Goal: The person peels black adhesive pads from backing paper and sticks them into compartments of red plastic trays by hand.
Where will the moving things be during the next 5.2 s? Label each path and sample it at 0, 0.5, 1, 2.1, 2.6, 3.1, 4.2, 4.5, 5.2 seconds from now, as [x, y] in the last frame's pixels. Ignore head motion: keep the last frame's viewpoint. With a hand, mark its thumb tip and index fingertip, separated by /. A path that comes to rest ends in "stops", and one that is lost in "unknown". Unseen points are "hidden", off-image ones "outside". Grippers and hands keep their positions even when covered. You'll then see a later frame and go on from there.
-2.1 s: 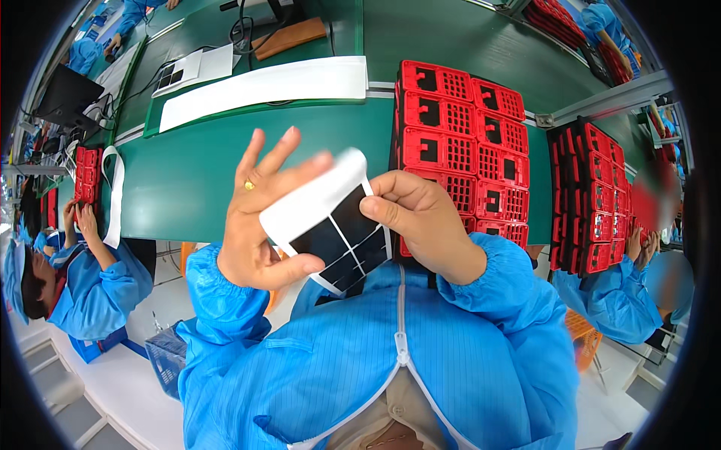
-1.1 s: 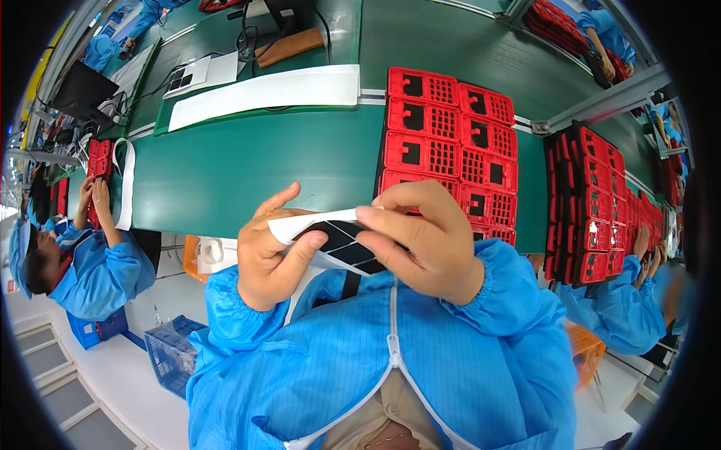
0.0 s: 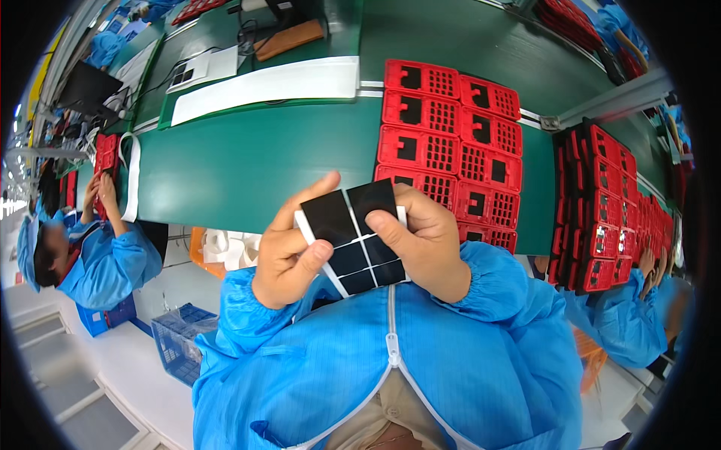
white backing paper strip: [358, 240] [346, 212] [361, 212] [362, 208] [360, 205] [357, 196] [357, 195] [342, 215] [350, 227]
black adhesive pad: [373, 200] [426, 152] [411, 147] stops
black adhesive pad: [329, 217] [337, 172] [370, 177] [371, 177] [358, 166] hidden [533, 169] [432, 197] [405, 187]
black adhesive pad: [381, 250] [363, 219] [374, 220] [375, 219] [376, 211] [372, 202] [366, 208] [361, 220] [348, 247]
black adhesive pad: [348, 259] [335, 209] [352, 205] [354, 204] [350, 197] [348, 190] [344, 195] [341, 206] [332, 232]
black adhesive pad: [389, 272] [358, 247] [358, 240] [360, 236] [366, 231] [361, 228] [359, 227] hidden hidden
black adhesive pad: [358, 282] [333, 237] [339, 226] [340, 222] [343, 219] [338, 216] [339, 214] hidden hidden
left hand: [326, 242]/[339, 221] [329, 177]/[338, 189] [362, 185]/[367, 188] [364, 185]/[364, 191] [351, 176]/[363, 178] [360, 161]/[367, 167] [355, 173]/[358, 179] [335, 206]/[339, 217] [353, 222]/[360, 226]
right hand: [368, 220]/[373, 220] [433, 162]/[438, 150] [422, 145]/[429, 137] [426, 156]/[423, 141] [421, 167]/[417, 152] [430, 185]/[433, 182] [536, 175]/[537, 171] [443, 201]/[446, 195] [415, 191]/[419, 183]

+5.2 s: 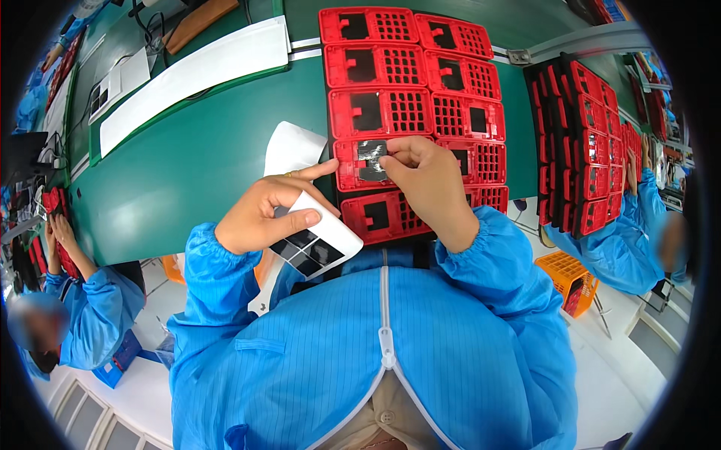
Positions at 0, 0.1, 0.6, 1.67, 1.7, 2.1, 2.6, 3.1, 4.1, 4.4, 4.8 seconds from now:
white backing paper strip: [319, 228] [319, 229] [319, 229] [315, 229] [315, 229] [314, 231] [308, 228] [305, 216] [323, 258] [329, 251] [332, 266]
red plastic phone shell: [469, 118] [469, 118] [469, 118] [469, 118] [469, 118] [510, 111] [465, 118] [470, 119] stops
black adhesive pad: [323, 252] [323, 252] [323, 252] [321, 256] [322, 254] [321, 256] [319, 253] [320, 242] [348, 210] [358, 216] [363, 221]
black adhesive pad: [300, 240] [299, 240] [301, 239] [294, 240] [294, 239] [292, 244] [289, 243] [290, 237] [292, 221] [305, 230] [310, 229]
black adhesive pad: hidden hidden hidden hidden hidden hidden hidden hidden [328, 247] [340, 259] hidden
left hand: [321, 222]/[330, 221] [321, 222]/[330, 222] [324, 219]/[330, 221] [310, 222]/[318, 223] [310, 221]/[317, 222] [304, 221]/[312, 225] [298, 218]/[306, 220] [288, 208]/[300, 210] [308, 228]/[312, 210] [317, 234]/[318, 210] [333, 235]/[335, 212]
right hand: [385, 161]/[386, 150] [386, 161]/[387, 150] [384, 160]/[387, 152] [496, 119]/[502, 116] [500, 119]/[505, 118] [550, 114]/[548, 109] [463, 105]/[451, 95] [482, 111]/[474, 96] [358, 219]/[356, 190] [365, 221]/[364, 199] [360, 221]/[389, 216]

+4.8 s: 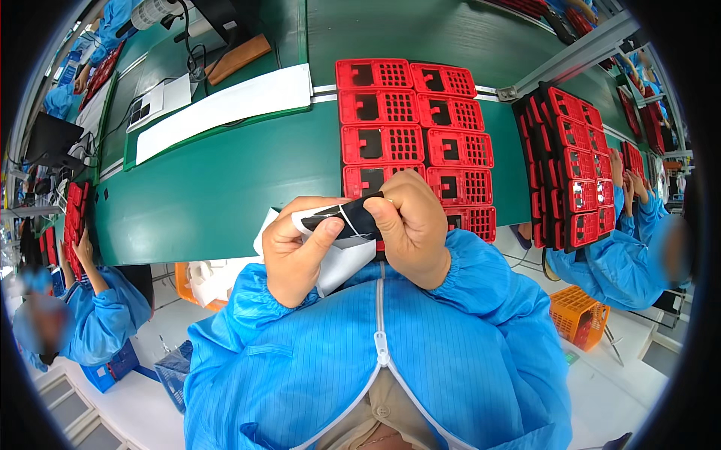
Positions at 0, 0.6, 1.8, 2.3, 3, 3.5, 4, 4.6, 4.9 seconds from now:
white backing paper strip: [336, 247] [327, 217] [327, 213] [340, 231] [345, 238] [343, 231] [340, 219] stops
black adhesive pad: [360, 214] [372, 212] [374, 205] [358, 205] [355, 196] [419, 163] [464, 142] [451, 147] [447, 147]
black adhesive pad: [321, 217] [338, 218] hidden [319, 206] [324, 187] [327, 183] [326, 187] stops
black adhesive pad: hidden hidden hidden [358, 252] [369, 231] [352, 245] [354, 230] stops
black adhesive pad: hidden hidden hidden [327, 250] [341, 231] [330, 234] [327, 225] stops
left hand: [338, 224]/[341, 208] [348, 227]/[348, 213] [344, 224]/[342, 210] [331, 210]/[328, 203] [333, 203]/[341, 195] [326, 194]/[337, 198] [324, 184]/[333, 174] [329, 186]/[338, 183] [330, 186]/[338, 183]
right hand: [357, 210]/[380, 211] [368, 218]/[364, 205] [366, 211]/[373, 185] [355, 226]/[359, 194] [374, 209]/[385, 196] [375, 224]/[387, 218] [475, 143]/[479, 138] [462, 147]/[464, 143] [457, 145]/[460, 140]

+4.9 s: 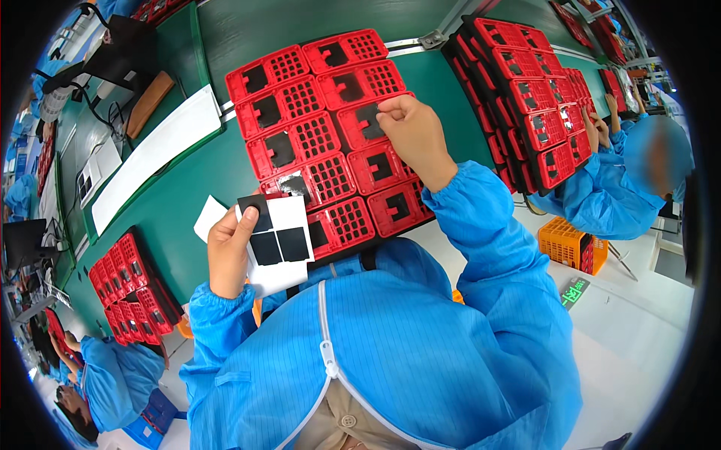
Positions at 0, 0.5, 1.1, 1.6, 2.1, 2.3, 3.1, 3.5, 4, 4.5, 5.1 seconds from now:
white backing paper strip: [277, 238] [279, 238] [270, 238] [265, 249] [272, 269] [275, 273] [274, 273] [275, 272] [272, 271] [256, 249] [237, 271]
black adhesive pad: [255, 211] [256, 212] [244, 210] [263, 313] [326, 210] [326, 234] [319, 232] [318, 233] [315, 234] [315, 233] hidden
black adhesive pad: [293, 243] [295, 245] [288, 240] hidden hidden hidden hidden hidden hidden [272, 265] [277, 277]
black adhesive pad: [265, 247] [267, 249] [260, 248] hidden hidden hidden hidden hidden hidden [247, 268] [260, 302]
left hand: [251, 210]/[262, 201] [253, 211]/[265, 202] [240, 214]/[253, 206] [240, 240]/[257, 244] [279, 275]/[278, 275] [286, 283]/[281, 284] [287, 281]/[283, 283] [288, 280]/[286, 281] [278, 279]/[280, 278] [233, 239]/[249, 238] [260, 323]/[234, 255]
right hand: [381, 116]/[383, 108] [382, 116]/[382, 112] [360, 157]/[355, 142] [286, 297]/[284, 296] [336, 204]/[338, 187] [337, 232]/[338, 212] [329, 229]/[330, 212] [329, 232]/[327, 215] [332, 237]/[325, 217] [332, 236]/[325, 219] [280, 263]/[282, 261]

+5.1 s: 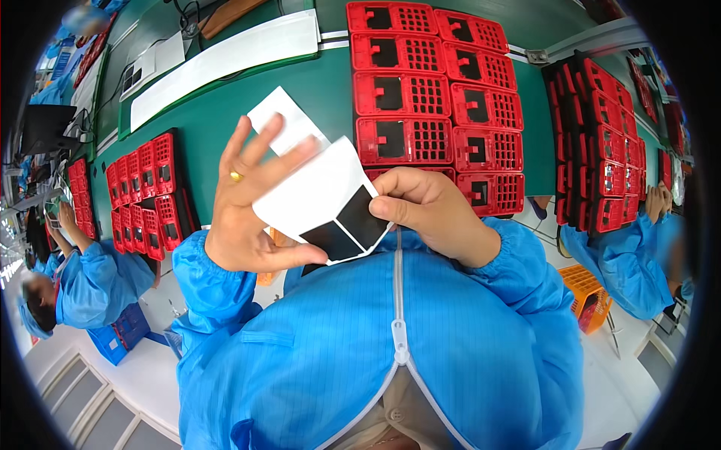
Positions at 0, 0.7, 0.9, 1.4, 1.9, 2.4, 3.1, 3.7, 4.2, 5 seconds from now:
white backing paper strip: [315, 197] [346, 197] [351, 192] [362, 180] [370, 187] [377, 176] [373, 176] [373, 176] [364, 183] [358, 192]
black adhesive pad: [363, 218] [391, 176] [395, 174] [407, 159] [403, 186] [409, 167] [403, 155] [403, 161] [444, 153] [483, 148]
black adhesive pad: [331, 241] [363, 211] [360, 210] [365, 188] [350, 207] [358, 194] [356, 183] [350, 177] [341, 171] [340, 179]
left hand: [327, 265]/[321, 178] [370, 246]/[368, 206] [359, 244]/[354, 199] [367, 243]/[357, 193] [350, 185]/[356, 164] [356, 190]/[366, 163] [345, 195]/[353, 176] [365, 202]/[372, 170] [339, 175]/[346, 191] unknown
right hand: [369, 204]/[368, 204] [405, 168]/[401, 161] [398, 187]/[390, 168] [389, 175]/[383, 170] [379, 206]/[369, 196] [385, 184]/[376, 173] [390, 177]/[379, 161] [381, 182]/[374, 173] [402, 208]/[407, 194] [487, 154]/[491, 144]

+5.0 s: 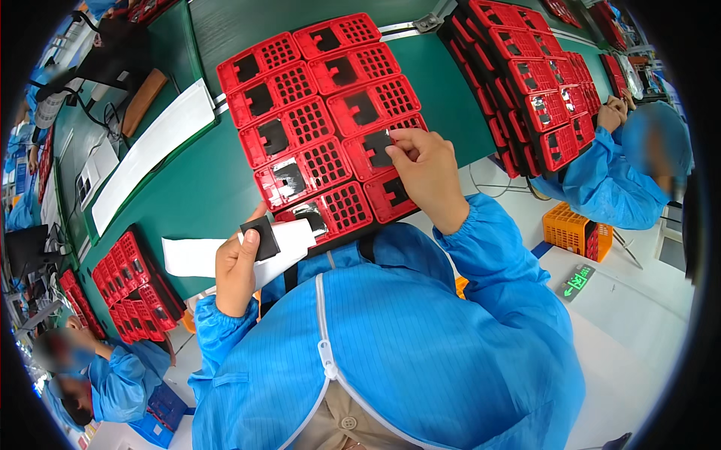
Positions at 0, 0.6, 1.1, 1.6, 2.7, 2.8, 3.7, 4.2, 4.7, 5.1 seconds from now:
white backing paper strip: [276, 239] [278, 243] [278, 246] [276, 245] [286, 256] [295, 249] [294, 256] [294, 255] [292, 254] [288, 254]
black adhesive pad: [257, 234] [261, 237] [262, 238] [258, 239] [312, 247] [391, 196] [395, 192] stops
right hand: [393, 149]/[393, 138] [388, 148]/[390, 139] [388, 151]/[391, 139] [397, 159]/[388, 140] [328, 246]/[331, 237] [402, 194]/[409, 181] [402, 182]/[404, 173] [406, 183]/[401, 170] [429, 192]/[414, 176] [422, 195]/[405, 178]

